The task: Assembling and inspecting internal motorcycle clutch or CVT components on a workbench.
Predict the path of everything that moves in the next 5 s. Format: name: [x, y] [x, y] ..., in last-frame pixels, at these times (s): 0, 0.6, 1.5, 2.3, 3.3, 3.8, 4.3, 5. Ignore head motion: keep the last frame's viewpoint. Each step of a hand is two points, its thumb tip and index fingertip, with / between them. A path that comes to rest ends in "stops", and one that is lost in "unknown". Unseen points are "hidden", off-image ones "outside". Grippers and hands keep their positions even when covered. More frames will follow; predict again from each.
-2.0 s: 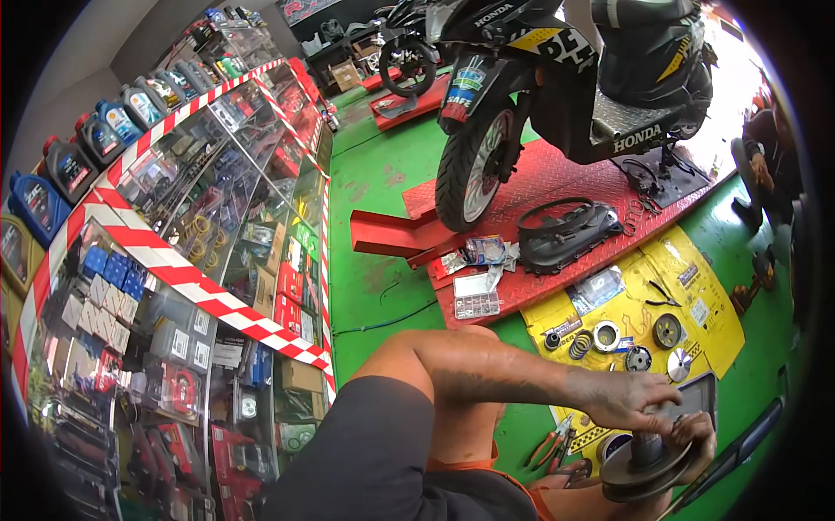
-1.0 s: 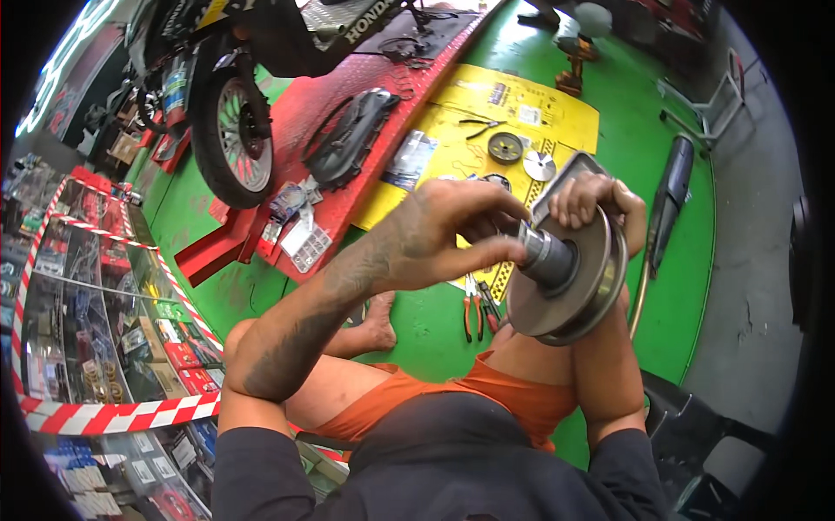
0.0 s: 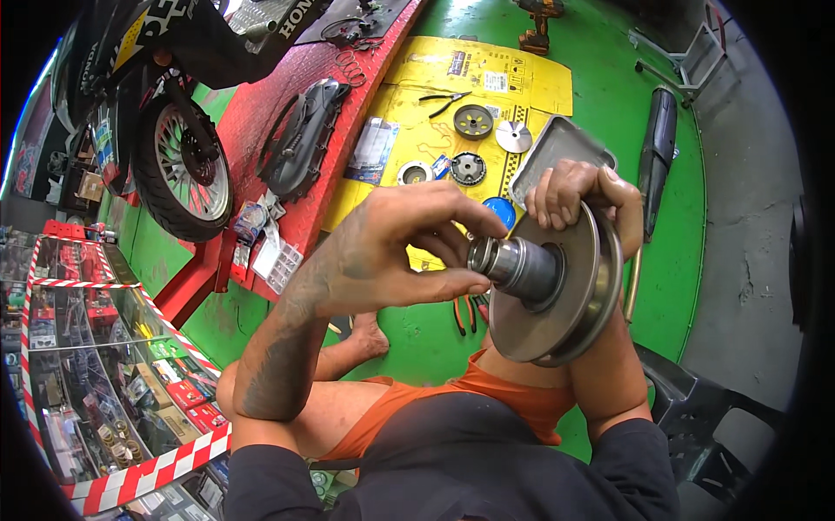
steel driven pulley with shaft: [553, 281] [555, 268] [539, 262] [423, 248] [431, 239] stops
large thin steel nut: [480, 255] [390, 246] [386, 230] stops
blue coil spring: [396, 208] [396, 208] [396, 208] [396, 208] [412, 219] [429, 240] stops
left hand: [475, 275]/[493, 225] [399, 255]/[399, 251] [474, 249]/[499, 244] [405, 258]/[402, 249] [405, 226]/[405, 202] [423, 258]/[426, 237] [423, 253]/[427, 230] [401, 246]/[407, 251]
right hand: [606, 173]/[576, 224] [617, 192]/[576, 227] [578, 177]/[545, 212] [451, 322]/[471, 319] [513, 242]/[504, 212] [510, 240]/[502, 213] [499, 236]/[497, 215] [436, 194]/[451, 193]

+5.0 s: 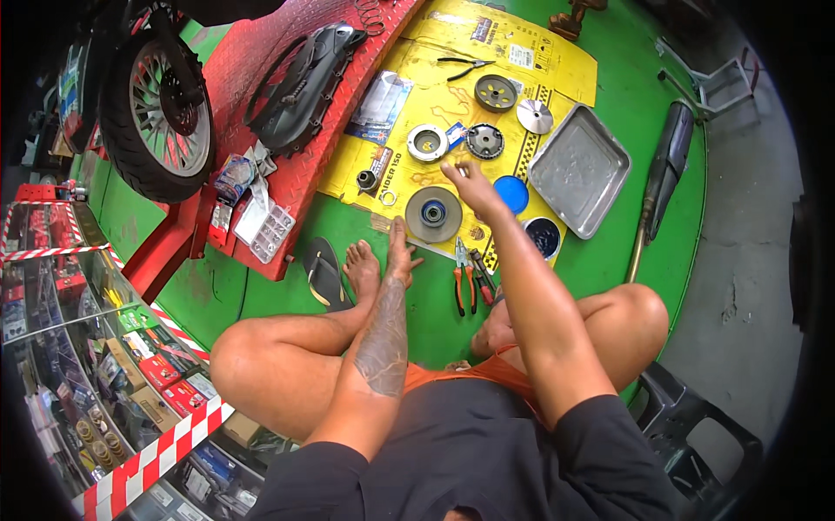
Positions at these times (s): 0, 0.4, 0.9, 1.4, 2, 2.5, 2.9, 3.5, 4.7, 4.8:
round centrifugal clutch shoe assembly: [427, 143] [427, 143] [427, 143] [427, 143] [419, 136] [425, 196] [424, 219] [419, 221] [424, 230] [421, 231]
left hand: [397, 221]/[399, 224] [408, 196]/[402, 193] [412, 191]/[406, 202] [397, 178]/[392, 179] [410, 152]/[413, 139] [404, 202]/[407, 196] [409, 220]/[409, 218] [378, 209]/[390, 214] [401, 205]/[409, 208] [400, 206]/[408, 210]
right hand: [445, 169]/[456, 168] [437, 196]/[446, 204] [444, 196]/[454, 208] [450, 189]/[449, 204] [461, 190]/[462, 195] [432, 172]/[429, 181] [431, 202]/[432, 207] [408, 193]/[420, 201] [448, 205]/[448, 216] [447, 205]/[447, 216]

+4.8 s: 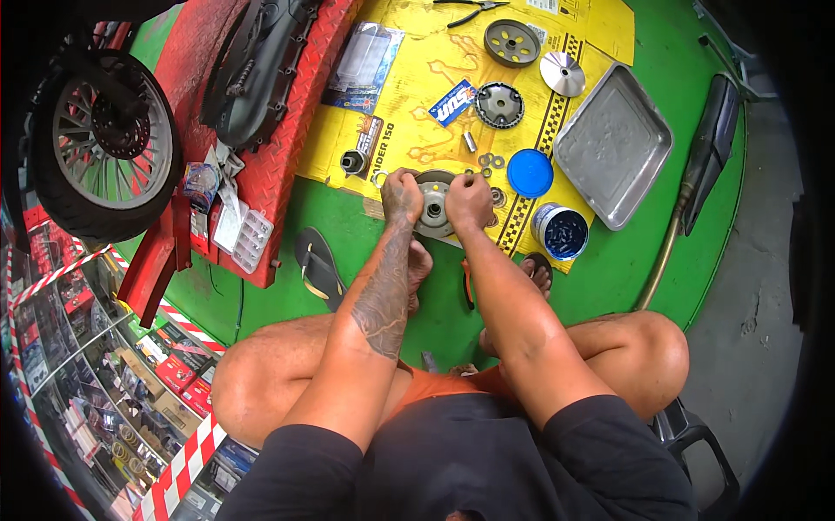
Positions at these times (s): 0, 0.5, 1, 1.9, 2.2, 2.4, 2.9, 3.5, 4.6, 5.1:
large thin steel nut: [380, 180] [380, 180] [380, 180] [380, 180] [380, 180] [380, 180] [380, 180] [434, 210] hidden [435, 210]
left hand: [409, 178]/[419, 180] [406, 174]/[415, 177] [407, 174]/[414, 179] [406, 177]/[412, 183] [408, 170]/[404, 177] [397, 130]/[396, 122] [382, 194]/[374, 173] [435, 228]/[431, 203] unknown
right hand: [466, 177]/[466, 188] [466, 175]/[466, 184] [466, 180]/[466, 187] [425, 162]/[436, 177] stops

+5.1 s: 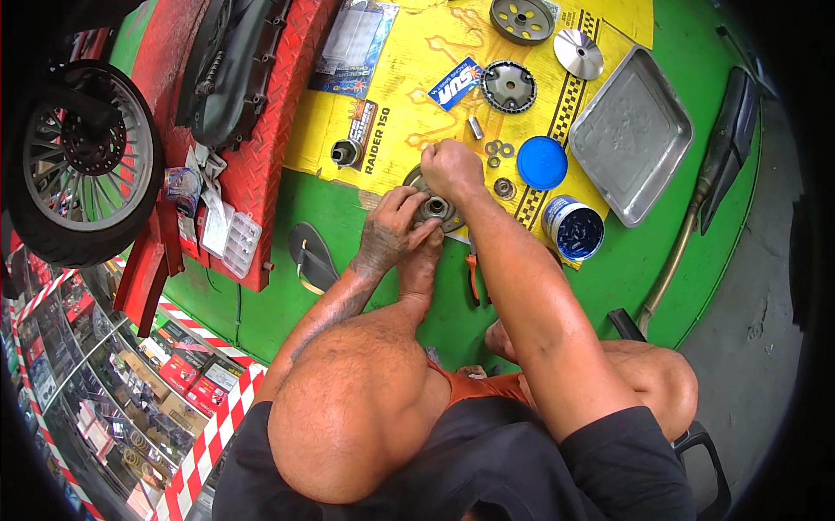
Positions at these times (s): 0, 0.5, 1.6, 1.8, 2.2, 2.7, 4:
left hand: [435, 224]/[427, 198] [435, 223]/[426, 198] [419, 211]/[404, 201] [417, 209]/[397, 205] [425, 219]/[410, 208] [438, 223]/[436, 201] [436, 223]/[434, 199]

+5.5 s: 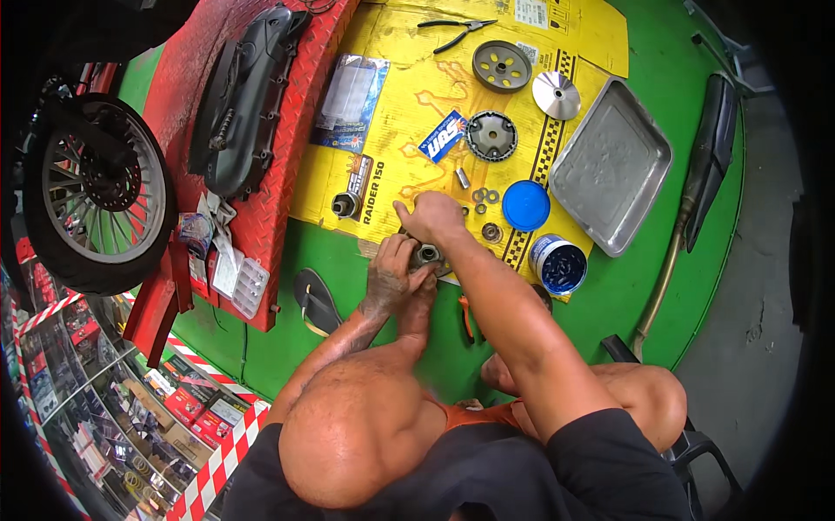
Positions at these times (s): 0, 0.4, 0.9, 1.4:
left hand: [427, 265]/[419, 243] [423, 270]/[427, 247] [423, 265]/[430, 244] [397, 244]/[401, 223]

